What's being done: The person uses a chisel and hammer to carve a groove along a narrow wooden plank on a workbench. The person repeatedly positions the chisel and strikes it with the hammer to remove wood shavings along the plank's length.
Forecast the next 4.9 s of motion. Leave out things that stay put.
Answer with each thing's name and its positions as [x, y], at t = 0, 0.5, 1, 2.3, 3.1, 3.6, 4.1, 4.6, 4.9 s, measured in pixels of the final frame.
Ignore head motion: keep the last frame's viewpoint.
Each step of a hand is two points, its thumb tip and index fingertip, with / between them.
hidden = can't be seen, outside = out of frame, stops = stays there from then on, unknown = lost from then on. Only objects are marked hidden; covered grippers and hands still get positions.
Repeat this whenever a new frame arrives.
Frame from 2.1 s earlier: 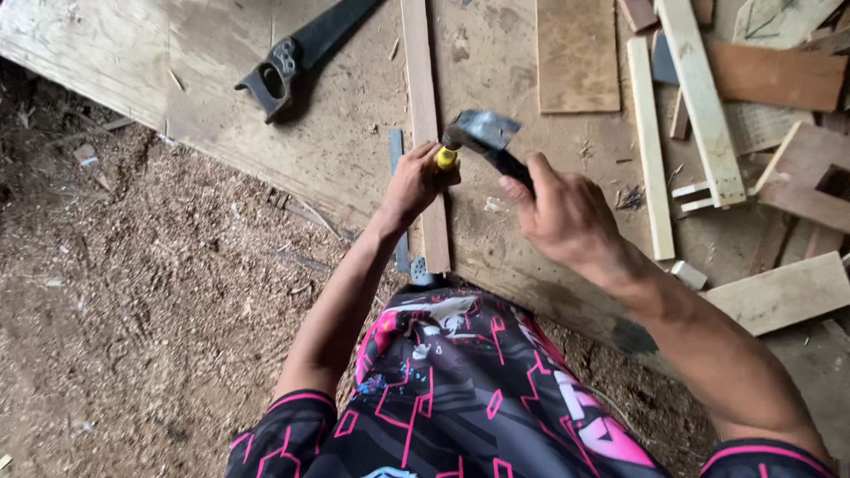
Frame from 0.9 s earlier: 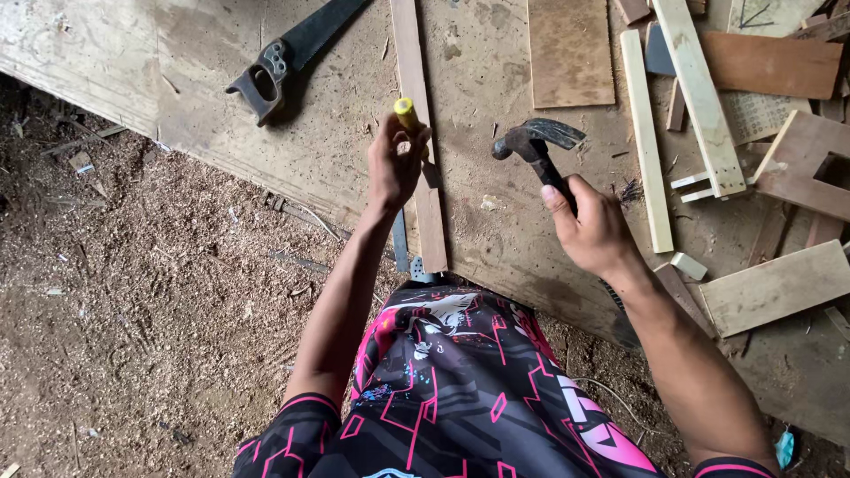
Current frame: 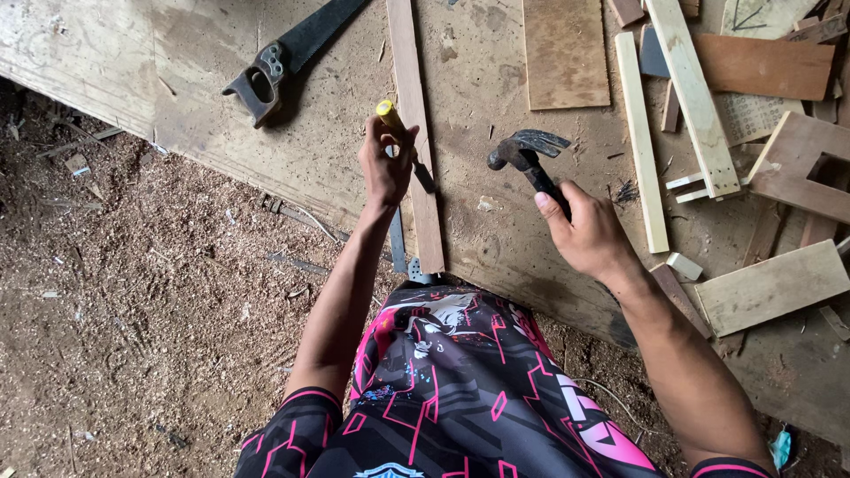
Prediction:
claw hammer with black handle: [534, 169] [517, 154] [434, 140] [485, 103] [503, 140] [504, 144] [502, 146] [497, 149] [496, 150]
chisel with yellow handle: [400, 135] [410, 151] [413, 154] [386, 151] [381, 159] [382, 157] [390, 158] [392, 157] [395, 154]
left hand: [414, 129]/[395, 118] [428, 150]/[411, 136] [430, 151]/[422, 150] [386, 136]/[384, 138] [383, 146]/[381, 148] [383, 145]/[382, 147] [394, 147]/[390, 147] [401, 146]/[397, 149] [410, 148]/[403, 149]
right hand: [541, 199]/[552, 216] [525, 187]/[537, 201] [458, 159]/[471, 161] [513, 146]/[520, 155] [520, 170]/[534, 182] [520, 172]/[531, 183] [519, 176]/[532, 186] [515, 177]/[528, 185] [513, 178]/[525, 185]

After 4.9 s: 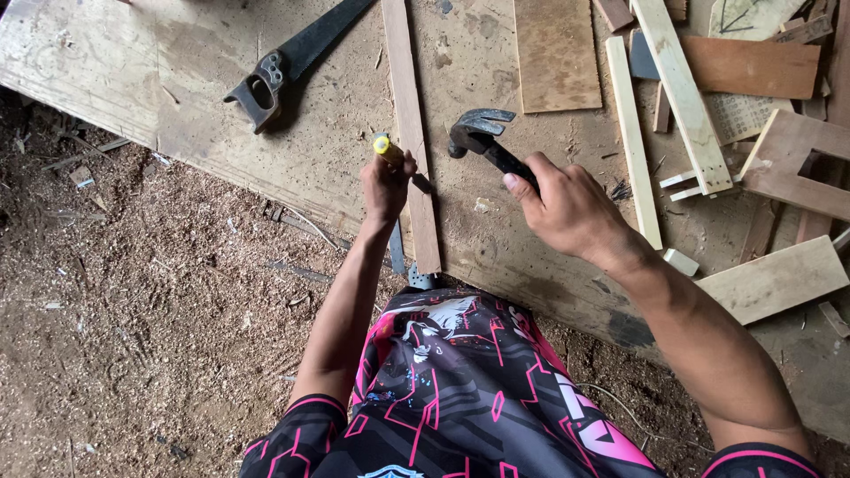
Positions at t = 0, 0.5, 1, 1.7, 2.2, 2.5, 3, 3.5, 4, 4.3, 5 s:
claw hammer with black handle: [493, 150] [425, 148] [436, 135] [492, 42] [496, 125] [511, 146] [510, 142] [507, 143] [504, 143] [464, 135] [448, 134]
chisel with yellow handle: [394, 158] [409, 161] [407, 156] [415, 159] [360, 174] [362, 182] [373, 169] [376, 167] [382, 167] [401, 167] [411, 161]
left hand: [409, 151]/[402, 153] [421, 159]/[414, 155] [422, 158]/[420, 159] [430, 159]/[425, 163] [343, 156]/[339, 158] [336, 168]/[337, 173] [369, 155]/[371, 158] [375, 152]/[373, 154] [388, 156]/[387, 160] [416, 163]/[410, 168] [425, 159]/[419, 162]
right hand: [511, 177]/[522, 185] [456, 163]/[461, 146] [458, 154]/[474, 143] [519, 114]/[516, 99] [514, 151]/[522, 161] [526, 168]/[539, 179] [526, 168]/[538, 180] [524, 169]/[536, 182] [519, 169]/[532, 182] [493, 174]/[498, 165] [467, 159]/[481, 156]

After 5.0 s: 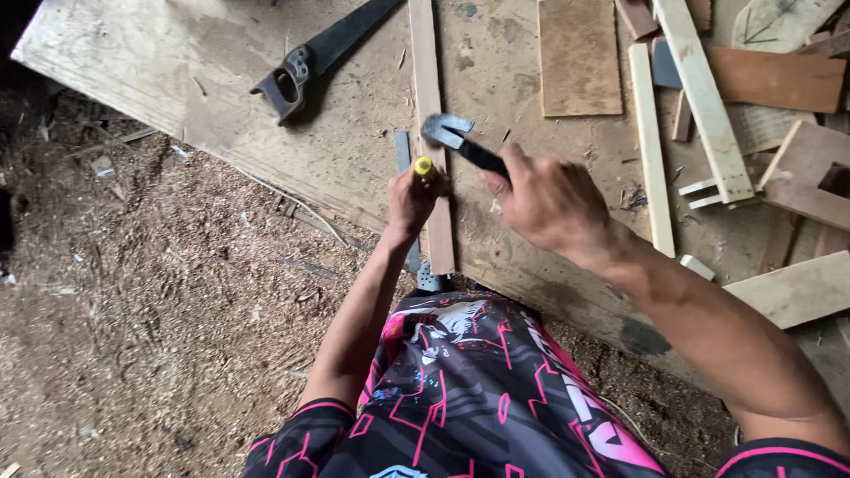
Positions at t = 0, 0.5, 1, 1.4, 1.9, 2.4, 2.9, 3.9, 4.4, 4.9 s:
claw hammer with black handle: [465, 146] [465, 158] [509, 159] [496, 147] [529, 108] [567, 78] [508, 125] [478, 142] [475, 160] [542, 219]
chisel with yellow handle: [425, 170] [408, 172] [393, 175] [444, 153] [457, 154] [457, 155] [407, 170] [436, 163] [438, 169] [363, 166]
left hand: [438, 168]/[433, 171] [418, 161]/[412, 160] [396, 161]/[397, 165] [462, 169]/[446, 154] [471, 173]/[451, 146] [470, 170]/[453, 149] [423, 167]/[415, 168] [456, 176]/[440, 160] [452, 183]/[442, 164] [339, 149]/[341, 155]
right hand: [484, 171]/[497, 168] [487, 182]/[494, 171] [523, 188]/[534, 200] [517, 175]/[525, 179] [544, 151]/[545, 160] [565, 148]/[560, 159] [529, 160]/[537, 171] [494, 180]/[504, 154] [492, 185]/[505, 183] [540, 228]/[549, 236]

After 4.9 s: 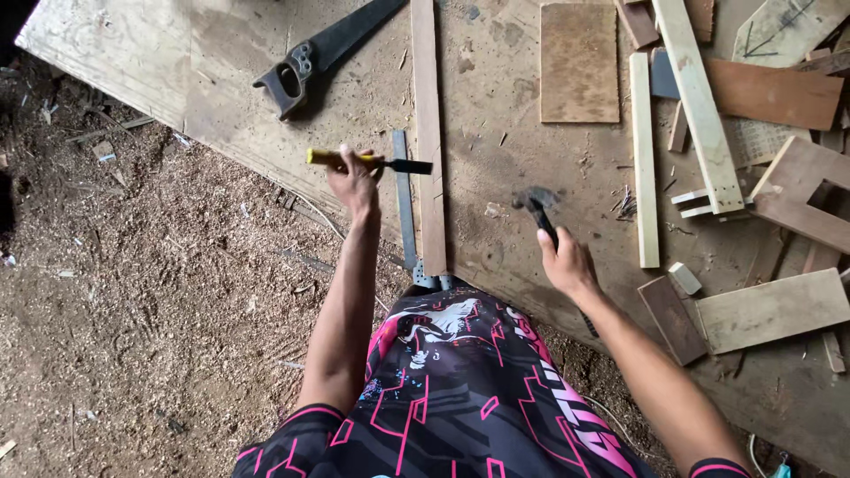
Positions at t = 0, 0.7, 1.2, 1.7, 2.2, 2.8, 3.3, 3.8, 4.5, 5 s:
claw hammer with black handle: [543, 223] [539, 231] [542, 231] [542, 229] [537, 225] [539, 223] [487, 138] [445, 101] [444, 106] [440, 161]
chisel with yellow handle: [367, 161] [370, 182] [370, 189] [368, 188] [389, 178] [377, 185] [395, 176] [412, 167] [411, 165] [413, 178]
left hand: [343, 143]/[345, 149] [360, 165]/[354, 173] [357, 171]/[348, 176] [354, 171]/[348, 176] [405, 156]/[397, 156] [368, 158]/[376, 176] [406, 154]/[414, 169] [424, 151]/[421, 176] [424, 149]/[419, 175] [432, 160]/[430, 175]
right hand: [540, 233]/[550, 241] [538, 238]/[544, 251] [541, 237]/[546, 253] [542, 237]/[548, 252] [539, 235]/[544, 249] [540, 234]/[546, 248] [498, 172]/[512, 178] [474, 126]/[491, 126] [458, 126]/[456, 101] [463, 172]/[468, 150]

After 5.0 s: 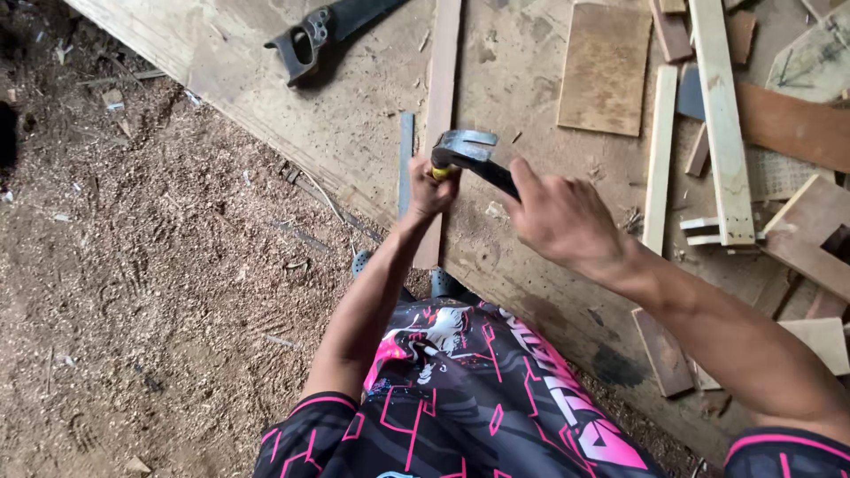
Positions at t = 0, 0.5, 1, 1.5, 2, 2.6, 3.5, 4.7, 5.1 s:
claw hammer with black handle: [481, 163] [489, 157] [517, 140] [508, 177] [474, 205] [489, 198] [532, 212] [519, 229] [522, 220]
chisel with yellow handle: [440, 173] [437, 177] [442, 178] [435, 182] [432, 195] [421, 217] [365, 226] [394, 174] [403, 166]
left hand: [462, 156]/[457, 172] [453, 159]/[445, 180] [457, 163]/[449, 180] [452, 165]/[444, 180] [448, 186]/[446, 175] [436, 188]/[434, 200] [330, 223]/[352, 225] [402, 146]/[409, 169] [412, 135]/[420, 163]
right hand: [504, 179]/[511, 156] [528, 174]/[530, 139] [524, 193]/[542, 158] [490, 194]/[503, 177] [490, 221]/[508, 213] [496, 221]/[513, 206] [532, 225]/[542, 236] [523, 240]/[531, 253] [526, 233]/[534, 248]

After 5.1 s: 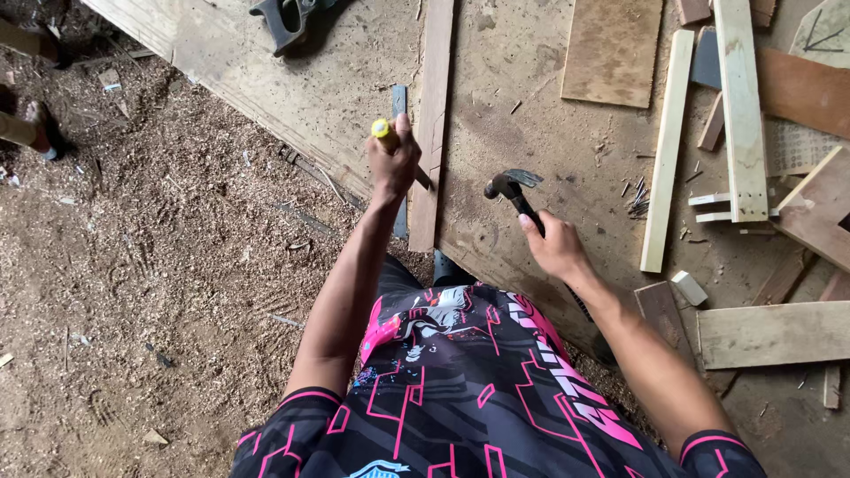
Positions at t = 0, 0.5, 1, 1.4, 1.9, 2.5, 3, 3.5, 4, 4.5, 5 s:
claw hammer with black handle: [521, 204] [530, 185] [521, 196] [520, 195] [469, 108] [493, 21] [448, 120] [467, 106] [523, 208] [532, 79] [549, 89]
chisel with yellow handle: [396, 147] [381, 140] [379, 145] [381, 144] [405, 134] [417, 130] [422, 135] [431, 140] [411, 143] [434, 150] [436, 150]
left hand: [405, 115]/[414, 144] [371, 106]/[377, 127] [371, 110]/[378, 130] [379, 111]/[387, 129] [420, 116]/[426, 136] [432, 115]/[434, 141] [439, 120]/[437, 141] [447, 126]/[445, 136] [428, 120]/[430, 144] [450, 136]/[446, 155] [451, 139]/[451, 156]
right hand: [524, 218]/[532, 234] [531, 205]/[540, 223] [524, 213]/[534, 228] [525, 214]/[534, 230] [490, 142]/[502, 145] [492, 60]/[497, 62] [466, 132]/[480, 123] [482, 134]/[506, 113] [516, 166]/[536, 172] [538, 139]/[553, 149] [509, 158]/[529, 149]

